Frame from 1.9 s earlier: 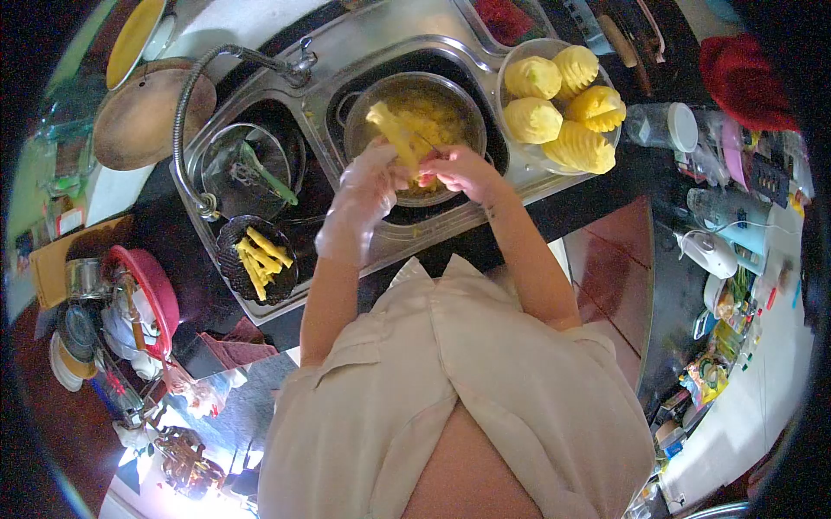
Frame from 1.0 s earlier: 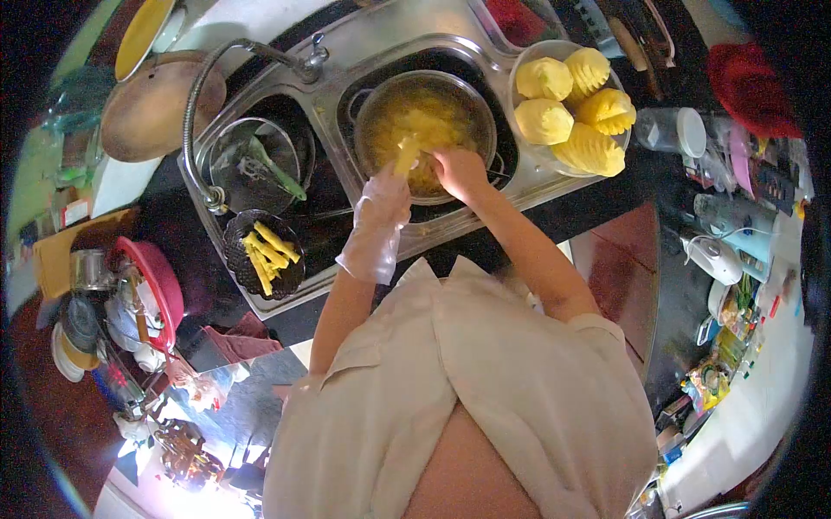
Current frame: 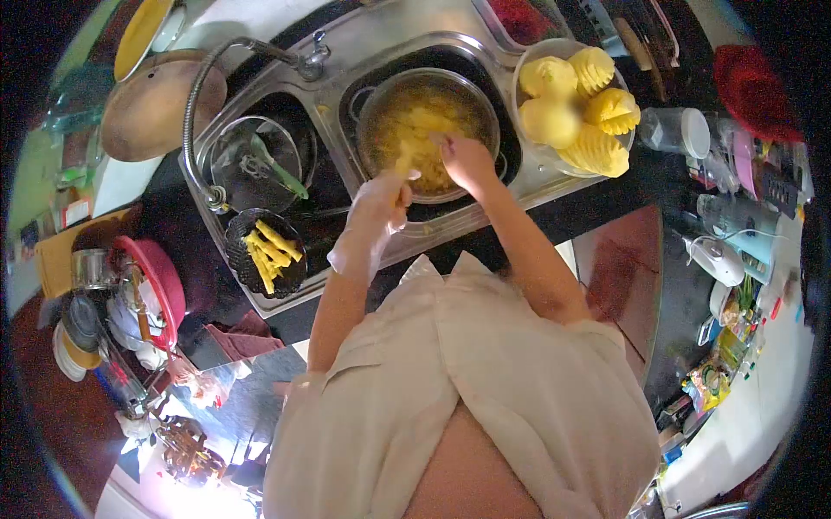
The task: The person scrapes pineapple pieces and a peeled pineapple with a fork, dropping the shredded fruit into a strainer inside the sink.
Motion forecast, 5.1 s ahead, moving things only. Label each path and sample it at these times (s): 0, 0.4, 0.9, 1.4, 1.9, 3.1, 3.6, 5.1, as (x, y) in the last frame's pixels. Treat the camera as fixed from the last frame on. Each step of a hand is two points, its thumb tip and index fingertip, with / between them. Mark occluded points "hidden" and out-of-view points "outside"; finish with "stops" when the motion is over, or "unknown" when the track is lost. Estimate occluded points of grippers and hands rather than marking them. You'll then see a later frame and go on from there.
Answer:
metal fork: (439, 140) (414, 154) (406, 147) (417, 154) (422, 151) (424, 153) (445, 150) (490, 233)
thin pineapple core: (403, 163) (404, 163) (402, 170) (395, 176) (404, 170) (405, 162) (304, 214) hidden
peeled grooved pineapple: (613, 112) (613, 112) (613, 112) (613, 112) (613, 112) (613, 112) (613, 112) (636, 109)
left hand: (405, 186)/(413, 188) (397, 171)/(402, 175) (411, 196)/(404, 187) (388, 162)/(395, 175) (404, 177)/(406, 189) (403, 181)/(405, 175) (304, 232)/(307, 219) (627, 137)/(633, 114)
right hand: (438, 148)/(444, 148) (420, 168)/(422, 163) (414, 159)/(415, 154) (420, 163)/(420, 160) (421, 154)/(421, 149) (424, 159)/(429, 156) (442, 159)/(451, 155) (474, 168)/(462, 177)

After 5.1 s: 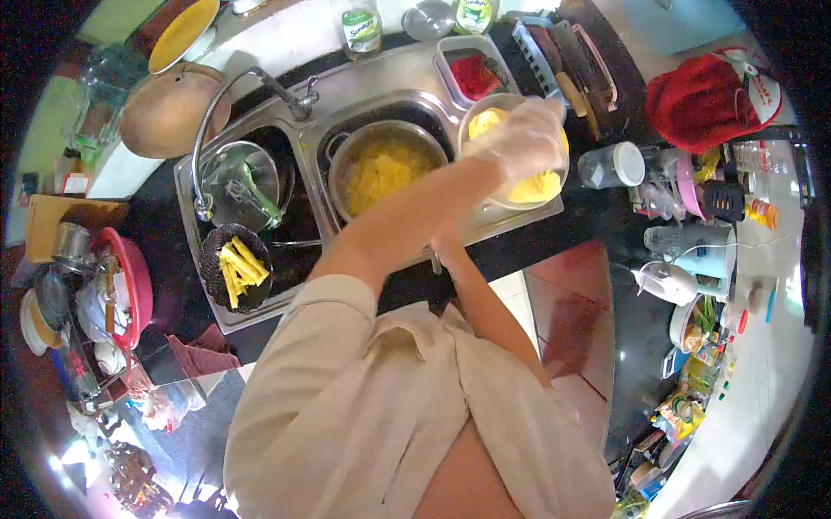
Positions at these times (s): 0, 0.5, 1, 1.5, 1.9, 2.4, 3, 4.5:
metal fork: (436, 262) (413, 169) (410, 177) (406, 185) (385, 179) (385, 180) (399, 194) hidden
peeled grooved pineapple: (558, 140) (331, 160) (314, 194) (341, 190) (350, 203) (353, 201) (374, 192) (370, 192)
left hand: (549, 163)/(554, 144) (297, 170)/(317, 160) (291, 209)/(316, 193) (320, 180)/(337, 175) (333, 192)/(347, 192) (335, 188)/(352, 188) (371, 179)/(373, 178) (371, 186)/(362, 171)
right hand: (424, 204)/(414, 213) (415, 180)/(416, 179) (405, 201)/(406, 203) (415, 186)/(416, 191) (375, 166)/(392, 177) (369, 182)/(377, 174) (411, 195)/(410, 188) (400, 189)/(396, 188)

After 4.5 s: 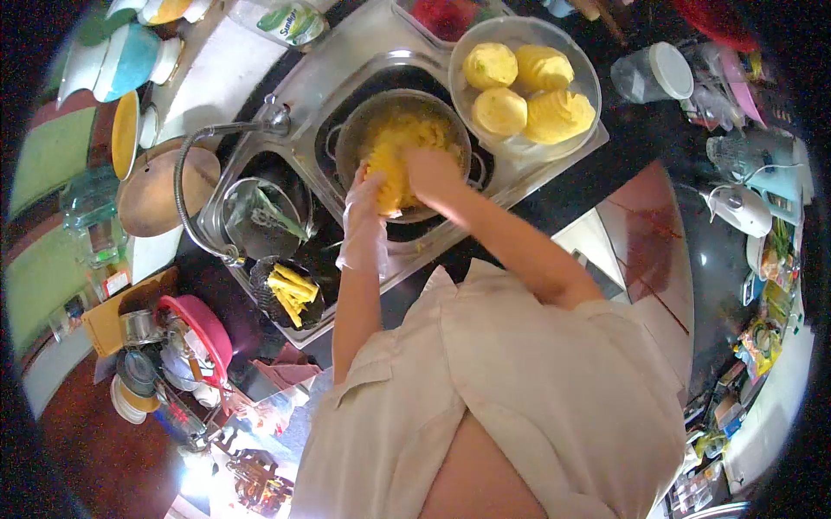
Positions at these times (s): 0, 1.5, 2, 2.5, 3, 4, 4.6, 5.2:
metal fork: hidden hidden hidden hidden hidden (401, 155) (412, 96) (411, 104)
peeled grooved pineapple: (386, 176) (381, 176) (378, 176) (381, 177) (368, 175) (361, 200) (374, 203) (383, 198)
left hand: (382, 173)/(370, 158) (387, 179)/(367, 159) (380, 178)/(367, 163) (370, 174)/(370, 158) (356, 175)/(365, 165) (335, 198)/(360, 181) (350, 197)/(370, 189) (359, 185)/(379, 181)
right hand: (413, 167)/(410, 165) (412, 184)/(408, 181) (422, 161)/(413, 155) (413, 182)/(408, 177) (412, 173)/(417, 172) (374, 157)/(395, 159) (375, 144)/(394, 144) (374, 157)/(393, 153)

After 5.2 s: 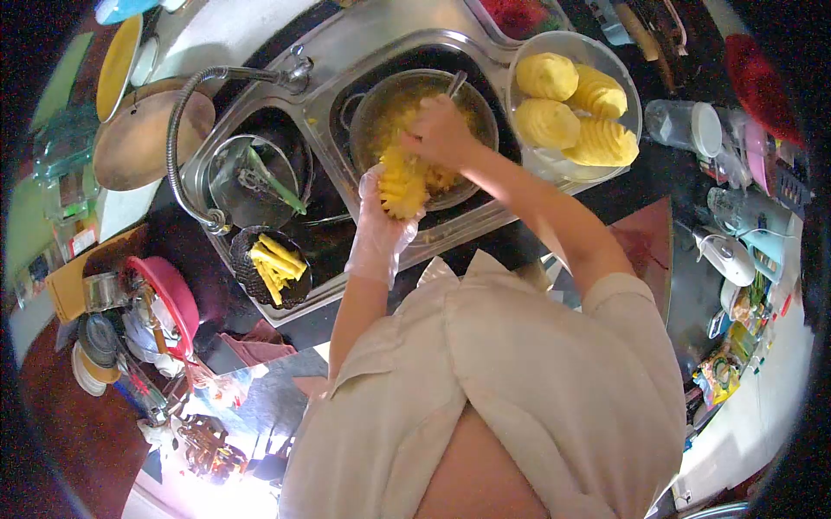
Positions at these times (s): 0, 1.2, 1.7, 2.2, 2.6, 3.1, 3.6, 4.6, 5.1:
metal fork: (453, 90) (448, 105) (470, 83) (459, 95) (487, 98) (440, 99) (428, 146) (460, 98) (446, 100)
peeled grooved pineapple: (403, 183) (403, 190) (407, 186) (406, 191) (393, 181) (387, 189) (395, 171) (393, 190) (397, 189)
left hand: (381, 165)/(400, 163) (375, 166)/(396, 162) (381, 170)/(398, 170) (381, 173)/(403, 169) (371, 174)/(397, 164) (353, 177)/(393, 161) (369, 158)/(403, 146) (371, 170)/(395, 165) (387, 176)/(396, 169)
right hand: (401, 137)/(421, 136) (391, 159)/(410, 158) (413, 118)/(430, 121) (399, 145)/(418, 148) (415, 109)/(436, 119) (435, 98)/(443, 118) (425, 137)/(437, 145) (393, 152)/(421, 152) (392, 152)/(412, 153)

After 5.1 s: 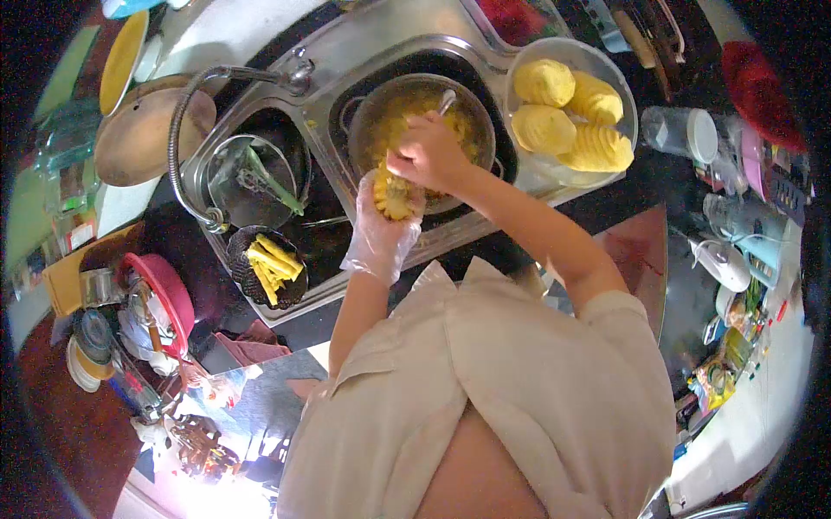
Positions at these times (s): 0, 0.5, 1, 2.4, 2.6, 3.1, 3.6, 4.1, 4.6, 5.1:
metal fork: (444, 105) (452, 102) (470, 104) (476, 92) (463, 100) (466, 100) (470, 95) (486, 123) (455, 162) (510, 182)
peeled grooved pineapple: (395, 192) (392, 192) (402, 191) (398, 195) (395, 193) (401, 195) (399, 193) (383, 190) (404, 161) (413, 174)
left hand: (384, 179)/(394, 172) (414, 186)/(405, 171) (419, 190)/(416, 177) (377, 180)/(405, 179) (368, 178)/(394, 174) (391, 181)/(398, 174) (379, 177)/(407, 181) (365, 176)/(393, 173) (376, 151)/(403, 142) (397, 159)/(413, 153)
right hand: (390, 155)/(410, 157) (395, 149)/(417, 152) (410, 149)/(430, 151) (411, 131)/(428, 135) (403, 141)/(417, 142) (408, 148)/(425, 150) (409, 134)/(424, 137) (419, 132)/(431, 136) (459, 176)/(465, 181) (452, 158)/(454, 145)

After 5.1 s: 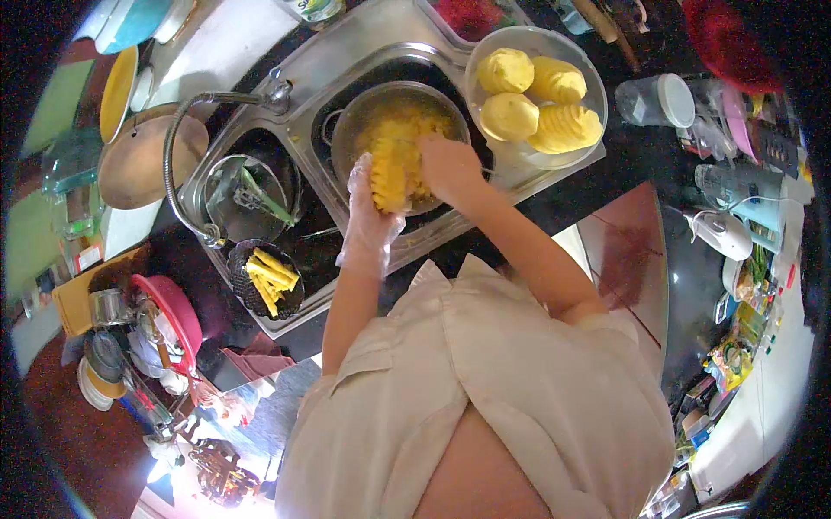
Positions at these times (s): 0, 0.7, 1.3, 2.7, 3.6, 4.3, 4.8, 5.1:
metal fork: (486, 174) (486, 176) (487, 177) (478, 199) (443, 203) (409, 176) (409, 145) (399, 133)
peeled grooved pineapple: (390, 175) (392, 171) (393, 179) (391, 177) (385, 168) (371, 178) (373, 197) (377, 195)
left hand: (371, 162)/(388, 156) (378, 155)/(386, 154) (377, 161)/(386, 159) (373, 161)/(375, 147) (358, 164)/(385, 154) (345, 168)/(364, 158) (353, 185)/(365, 177) (397, 203)/(367, 175)
right hand: (427, 157)/(427, 144) (419, 174)/(420, 170) (427, 164)/(425, 162) (417, 176)/(414, 166) (418, 169)/(414, 168) (412, 178)/(413, 175) (371, 164)/(398, 168) (371, 145)/(395, 147)

